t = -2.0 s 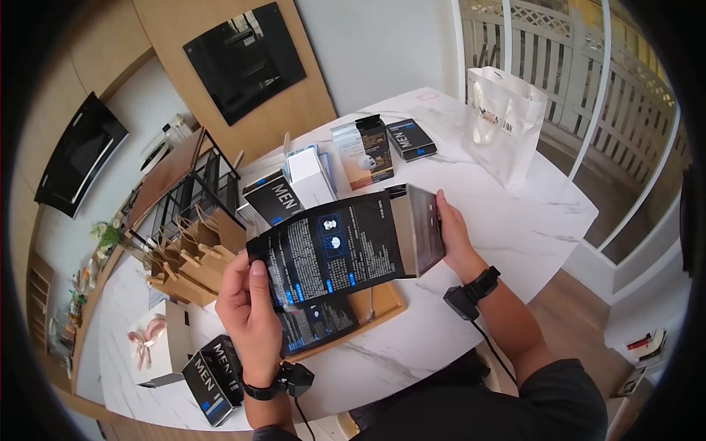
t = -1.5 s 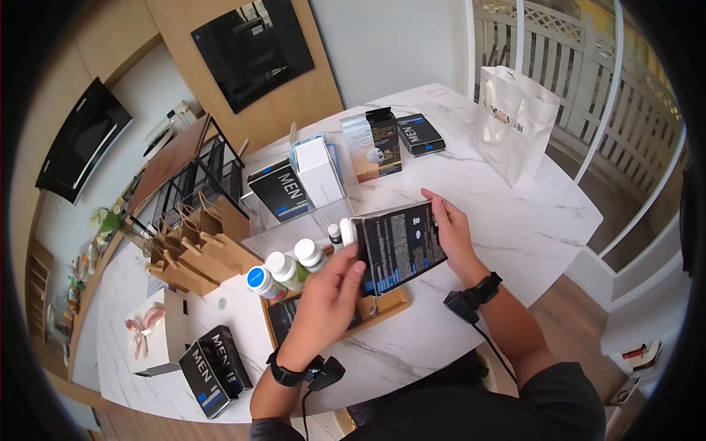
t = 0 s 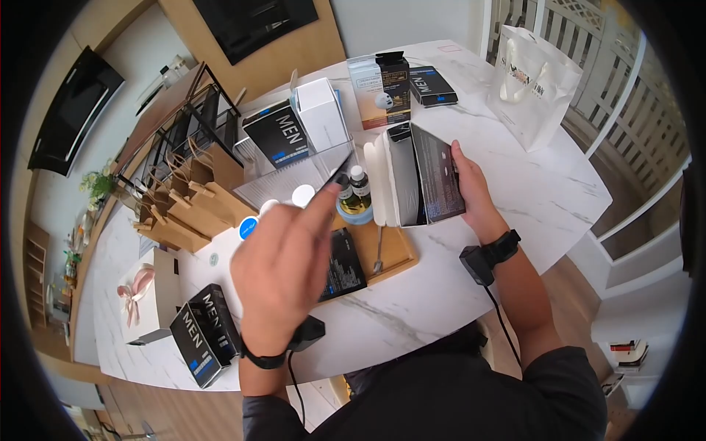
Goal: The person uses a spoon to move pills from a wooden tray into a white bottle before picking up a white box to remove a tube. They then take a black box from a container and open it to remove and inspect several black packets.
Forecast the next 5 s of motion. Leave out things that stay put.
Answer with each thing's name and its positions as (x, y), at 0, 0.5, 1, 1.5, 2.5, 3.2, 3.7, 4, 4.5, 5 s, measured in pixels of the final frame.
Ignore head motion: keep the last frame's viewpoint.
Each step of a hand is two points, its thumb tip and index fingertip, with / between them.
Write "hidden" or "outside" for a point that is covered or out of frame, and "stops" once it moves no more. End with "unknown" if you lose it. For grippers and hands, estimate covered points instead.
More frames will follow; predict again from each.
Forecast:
black MEN face mask box: (428, 174) (427, 176) (424, 178) (415, 182) (432, 173) (440, 160) (427, 183) (417, 200) (422, 179) (417, 186)
black face mask packet: (334, 180) (325, 185) (325, 174) (323, 181) (371, 268) (312, 258) (319, 203) (328, 241) hidden hidden
black face mask packet: (340, 268) (340, 268) (340, 268) (340, 268) (340, 268) (340, 268) (340, 268) (333, 268) (324, 268) (316, 269)
left hand: (327, 232)/(334, 198) (360, 243)/(387, 203) (365, 245)/(394, 211) (385, 242)/(420, 210) (354, 276)/(349, 236) (266, 253)/(255, 241) (277, 200)/(278, 181) (322, 217)/(325, 191) (335, 266)/(326, 225) (312, 300)/(288, 253)
right hand: (454, 142)/(434, 157) (453, 144)/(430, 158) (456, 143)/(434, 150) (435, 156)/(416, 174) (457, 140)/(436, 157) (464, 136)/(442, 150) (454, 142)/(433, 154) (443, 150)/(424, 154) (444, 148)/(427, 166) (441, 148)/(424, 164)

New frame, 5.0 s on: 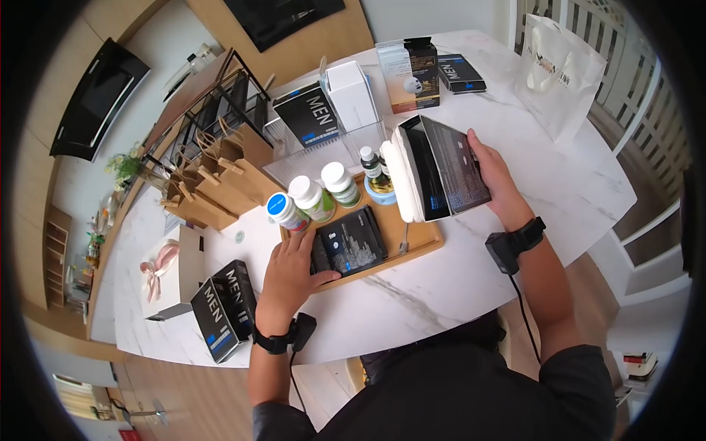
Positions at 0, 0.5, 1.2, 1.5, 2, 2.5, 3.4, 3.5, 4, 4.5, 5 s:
black MEN face mask box: (446, 168) (445, 167) (445, 166) (436, 180) (442, 168) (442, 167) (436, 186) (434, 188) (433, 190) (445, 155) (442, 161)
black face mask packet: (342, 246) (326, 250) (359, 170) (385, 191) hidden hidden hidden hidden hidden hidden hidden
black face mask packet: hidden (356, 266) (356, 266) (356, 266) (355, 242) (352, 248) (343, 226) (345, 225) (368, 228) hidden hidden
black face mask packet: hidden hidden hidden hidden hidden hidden (368, 262) (368, 262) (368, 262) (356, 243) (357, 242)
left hand: (336, 278)/(315, 229) (283, 264)/(277, 256) (308, 179)/(307, 161) (360, 207)/(348, 166) (345, 264)/(337, 221) (337, 242)/(331, 221) (318, 190)/(321, 181) (325, 192)/(326, 182) (310, 185)/(296, 146) (350, 261)/(342, 219) (340, 255)/(332, 223)
right hand: (469, 130)/(453, 147) (471, 130)/(452, 146) (476, 130)/(457, 141) (469, 133)/(451, 145) (469, 132)/(449, 148) (469, 132)/(452, 147) (461, 138)/(445, 149) (459, 139)/(442, 148) (451, 145)/(436, 160) (462, 138)/(443, 152) (460, 139)/(441, 156)

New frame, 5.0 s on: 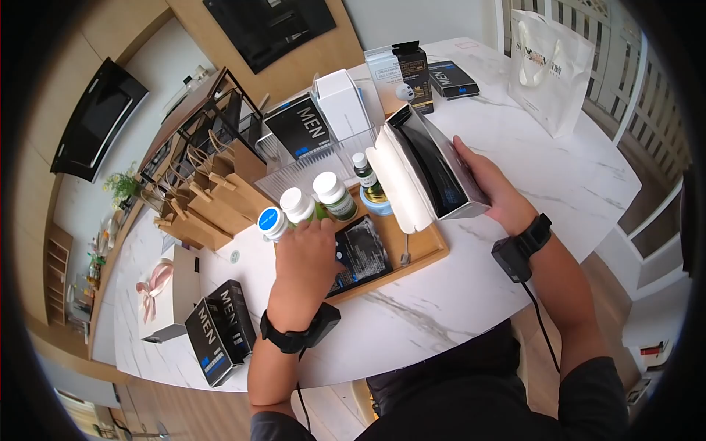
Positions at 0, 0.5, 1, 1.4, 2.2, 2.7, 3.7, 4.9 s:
black MEN face mask box: (439, 163) (430, 180) (426, 208) (430, 201) (438, 168) (434, 174) (427, 204) (435, 169)
black face mask packet: (353, 255) (314, 244) (336, 259) (343, 243) hidden hidden hidden hidden
black face mask packet: hidden hidden hidden hidden (354, 256) (357, 256) (344, 274) hidden
left hand: (337, 270)/(327, 237) (275, 253)/(271, 210) (322, 241)/(326, 202) (276, 168)/(307, 147) (342, 274)/(333, 231) (355, 278)/(346, 227) (324, 246)/(329, 195) (343, 274)/(333, 231)
right hand: (456, 137)/(438, 158) (456, 138)/(438, 159) (440, 152)/(429, 174) (438, 154)/(427, 177) (447, 147)/(430, 166) (447, 145)/(432, 168) (440, 153)/(428, 178) (447, 155)/(428, 168)

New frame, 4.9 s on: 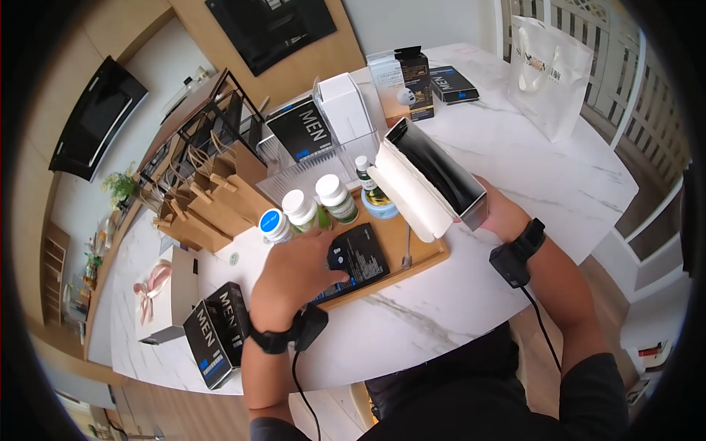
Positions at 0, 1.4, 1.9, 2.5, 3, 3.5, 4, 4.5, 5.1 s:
black MEN face mask box: (437, 173) (423, 219) (432, 182) (430, 191) (432, 183) (426, 214) (434, 203) (428, 201) (426, 204)
black face mask packet: hidden hidden (340, 263) (354, 261) (338, 262) (348, 265) (389, 220) hidden hidden
black face mask packet: hidden hidden hidden hidden hidden hidden (331, 271) (351, 261) (352, 262)
left hand: (345, 276)/(335, 233) (330, 216)/(326, 191) (330, 216)/(325, 184) (350, 281)/(343, 232) (314, 257)/(317, 238) (331, 236)/(329, 189) (258, 185)/(314, 153) (345, 284)/(335, 238) (353, 282)/(342, 237)
right hand: (449, 159)/(430, 172) (434, 165)/(427, 190) (443, 161)/(430, 181) (441, 160)/(428, 184) (447, 154)/(432, 175) (436, 163)/(427, 189) (435, 167)/(425, 192) (438, 164)/(427, 188) (438, 163)/(429, 189)

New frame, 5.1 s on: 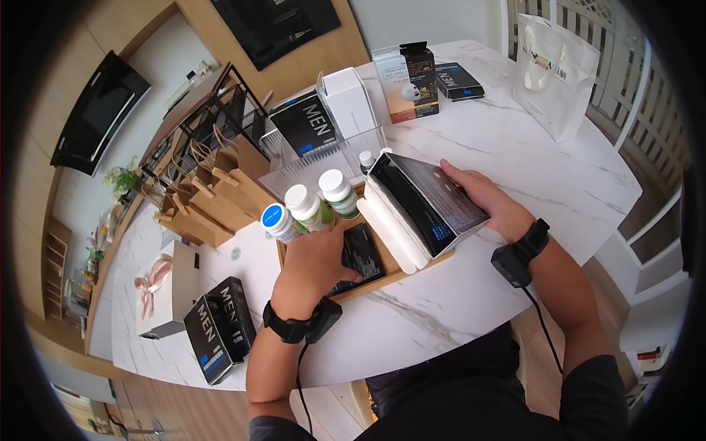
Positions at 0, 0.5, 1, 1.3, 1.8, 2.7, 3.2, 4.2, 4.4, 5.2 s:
black MEN face mask box: (430, 201) (431, 199) (430, 192) (429, 209) (427, 217) (438, 173) (432, 188) (432, 191) (431, 191) (432, 205)
black face mask packet: (354, 258) (355, 259) (335, 252) (346, 266) (346, 272) hidden hidden hidden hidden hidden
black face mask packet: hidden hidden (329, 290) hidden hidden (352, 253) (358, 252) (355, 257) (357, 258) (354, 273)
left hand: (355, 279)/(344, 233) (352, 276)/(333, 236) (305, 242)/(306, 222) (315, 237)/(324, 197) (330, 238)/(340, 201) (352, 271)/(343, 230) (362, 281)/(350, 229) (359, 271)/(346, 232) (363, 274)/(348, 231) (335, 238)/(334, 193)
right hand: (443, 159)/(434, 186) (444, 159)/(434, 184) (450, 154)/(435, 177) (443, 159)/(431, 184) (439, 165)/(430, 189) (459, 155)/(442, 172) (444, 159)/(431, 180) (447, 157)/(434, 179) (446, 157)/(434, 179) (442, 160)/(430, 186)

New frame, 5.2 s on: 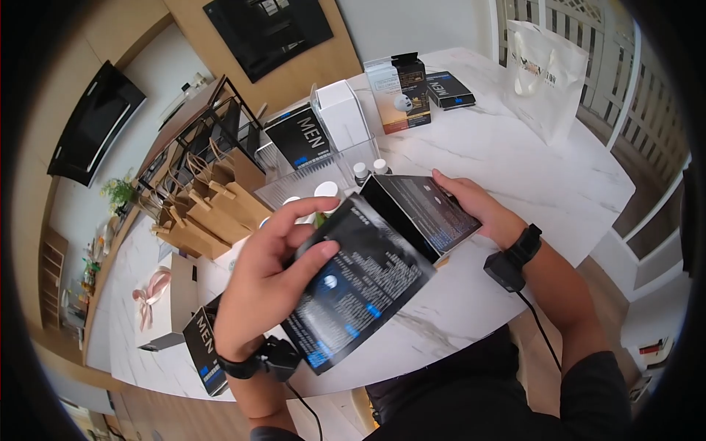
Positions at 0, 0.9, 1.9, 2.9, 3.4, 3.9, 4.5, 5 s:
black MEN face mask box: (426, 214) (424, 219) (426, 213) (418, 224) (418, 223) (447, 281) (259, 115) (282, 120)
black face mask packet: (351, 282) (352, 267) hidden hidden hidden hidden hidden hidden
left hand: (332, 248)/(330, 205) (281, 204)/(298, 173) (425, 307)/(417, 197) (388, 233)/(360, 185) (392, 237)/(358, 185) (390, 302)/(406, 253) (223, 123)/(212, 115) (249, 121)/(243, 107)
right hand: (435, 170)/(423, 195) (432, 173)/(423, 198) (430, 179)/(419, 204) (437, 167)/(422, 186) (440, 164)/(424, 184) (415, 212)/(410, 242) (422, 203)/(403, 222) (424, 200)/(403, 215)

